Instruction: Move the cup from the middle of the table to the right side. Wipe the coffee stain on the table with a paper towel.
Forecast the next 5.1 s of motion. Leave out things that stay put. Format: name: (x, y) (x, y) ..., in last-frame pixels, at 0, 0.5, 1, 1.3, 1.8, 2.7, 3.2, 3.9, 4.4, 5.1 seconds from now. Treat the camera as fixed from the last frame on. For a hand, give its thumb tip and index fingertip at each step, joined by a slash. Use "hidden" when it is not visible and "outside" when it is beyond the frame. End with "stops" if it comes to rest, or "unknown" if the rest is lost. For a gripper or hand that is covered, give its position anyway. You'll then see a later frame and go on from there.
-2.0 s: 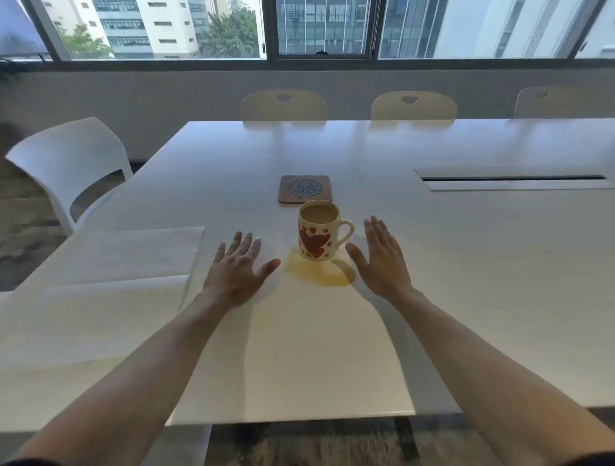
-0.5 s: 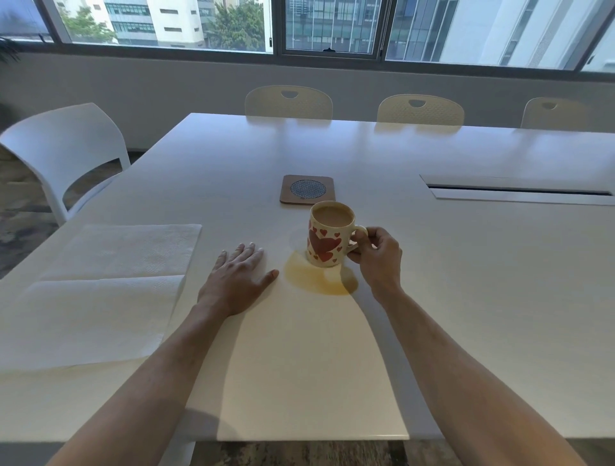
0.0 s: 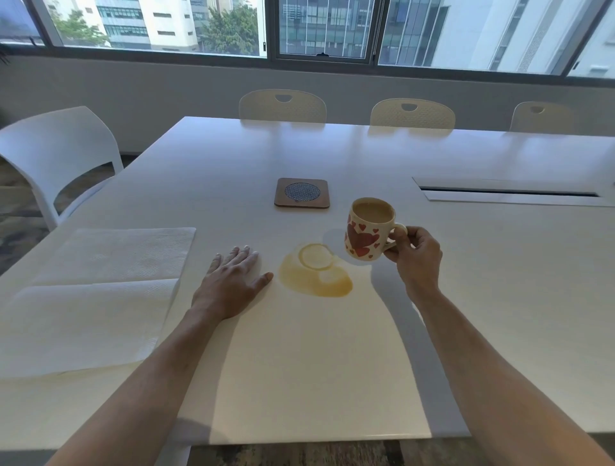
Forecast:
mug with red hearts: (369, 230) (391, 237) stops
white paper towel: (137, 282) (137, 282) (137, 282) (137, 282) (137, 282) (139, 283) (163, 279) (251, 279) (257, 284) (261, 284)
left hand: (268, 271)/(253, 248) (267, 272)/(254, 248) (268, 272)/(253, 248) (268, 272)/(253, 249) (257, 272)/(253, 259) (177, 273)/(182, 270) (179, 273)/(187, 271) (278, 273)/(276, 273) (224, 255)/(222, 251) (220, 266)/(221, 251)
right hand: (399, 228)/(395, 234) (421, 235)/(417, 243) (423, 237)/(419, 243) (409, 250)/(420, 248) (373, 281)/(374, 277) (369, 286)/(369, 282) (370, 286)/(373, 284) (377, 284)/(371, 283) (366, 278)/(360, 267) (238, 279)/(246, 257)

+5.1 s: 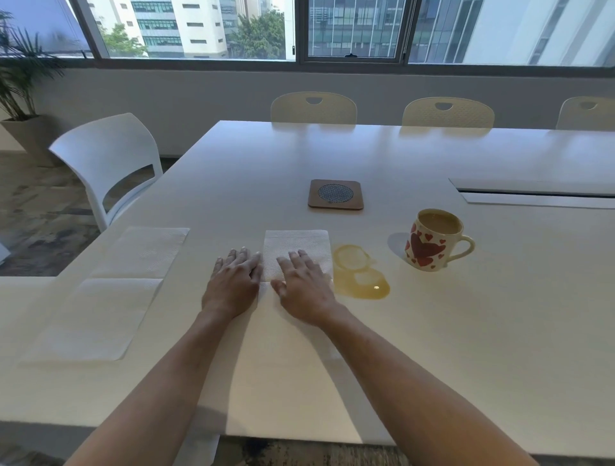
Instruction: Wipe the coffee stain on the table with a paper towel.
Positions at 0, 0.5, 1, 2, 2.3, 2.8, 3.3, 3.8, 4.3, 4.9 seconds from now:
white paper towel: (298, 283) (335, 271) (347, 282) (353, 280) (359, 278) (350, 274) (348, 259) (342, 258) (330, 268) (381, 275)
right hand: (276, 278)/(283, 256) (320, 260)/(327, 243) (343, 260)/(349, 257) (375, 230)/(371, 229) (358, 245)/(379, 229) (356, 265)/(359, 253) (341, 260)/(343, 244) (324, 262)/(322, 249) (338, 276)/(317, 253) (376, 283)/(363, 263)

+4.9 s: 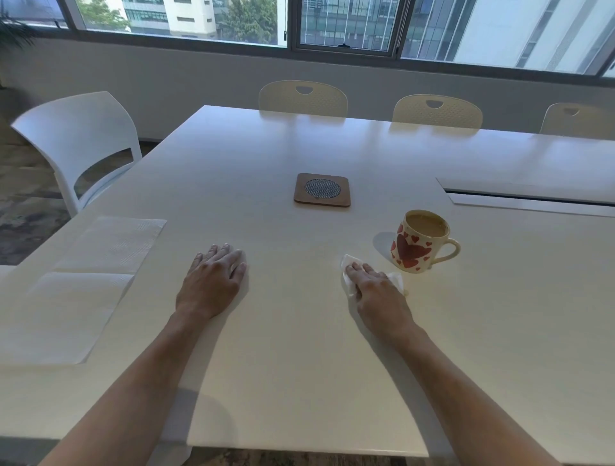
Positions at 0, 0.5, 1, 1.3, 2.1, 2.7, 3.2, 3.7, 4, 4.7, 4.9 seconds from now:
white paper towel: (365, 276) (322, 299) (398, 289) (394, 294) (322, 302) (323, 319) (339, 290) (377, 279) (371, 260) (321, 235) (301, 243)
right hand: (360, 283)/(347, 262) (330, 305)/(308, 286) (407, 286)/(399, 253) (406, 296)/(398, 279) (334, 313)/(321, 307) (339, 333)/(314, 315) (337, 293)/(331, 281) (383, 283)/(377, 283) (366, 265)/(368, 263) (332, 247)/(323, 237) (323, 257)/(302, 242)

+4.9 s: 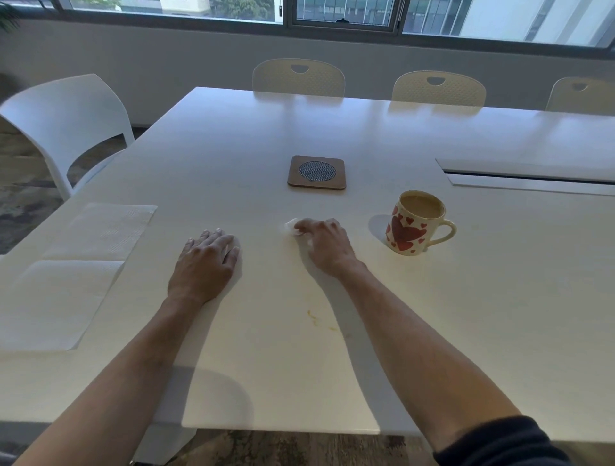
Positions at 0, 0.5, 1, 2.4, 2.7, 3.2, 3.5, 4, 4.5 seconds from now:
white paper towel: (294, 227) (274, 265) (293, 309) (335, 287) (344, 291) (297, 303) (287, 293) (347, 285) (385, 279)
right hand: (317, 241)/(295, 226) (311, 272)/(277, 266) (318, 307)/(297, 314) (342, 300)/(322, 269) (354, 294)/(331, 282) (304, 313)/(288, 302) (298, 307)/(284, 292) (359, 295)/(346, 290) (394, 288)/(391, 292)

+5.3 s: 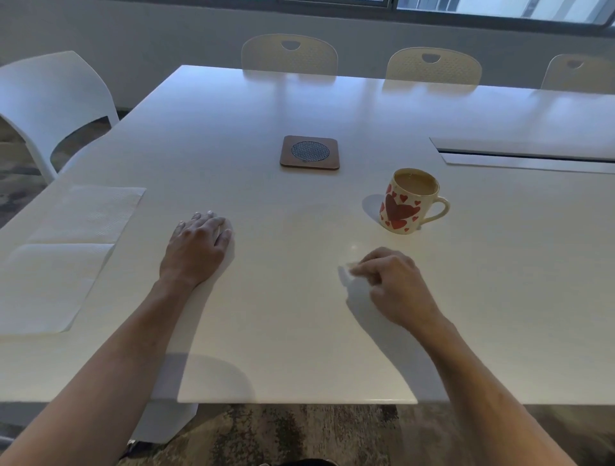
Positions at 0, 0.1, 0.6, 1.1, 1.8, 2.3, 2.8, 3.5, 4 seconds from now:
white paper towel: (351, 271) (367, 261) (325, 248) (354, 243) (308, 207) (271, 223) (351, 223) (307, 267) (326, 282)
right hand: (369, 274)/(351, 266) (384, 269)/(370, 259) (339, 252)/(324, 248) (366, 245)/(358, 245) (322, 207)/(311, 209) (289, 230)/(272, 227) (367, 228)/(352, 223) (331, 281)/(312, 269) (342, 306)/(330, 289)

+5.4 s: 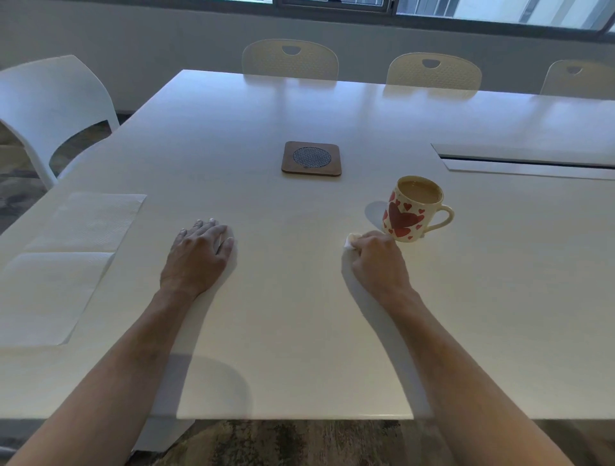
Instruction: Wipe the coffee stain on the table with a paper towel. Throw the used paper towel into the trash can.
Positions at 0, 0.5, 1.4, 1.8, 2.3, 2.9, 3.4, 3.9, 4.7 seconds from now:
white paper towel: (352, 241) (313, 213) (285, 299) (268, 292) (215, 310) (38, 433) outside outside outside
left hand: (228, 241)/(224, 228) (228, 239)/(224, 228) (236, 242)/(243, 236) (258, 272)/(268, 267) (220, 317)/(202, 290) (19, 441)/(12, 425) outside outside outside
right hand: (366, 252)/(354, 250) (325, 220)/(315, 221) (312, 295)/(286, 300) (281, 292)/(263, 283) (217, 313)/(209, 301) (19, 445)/(34, 426) outside outside outside

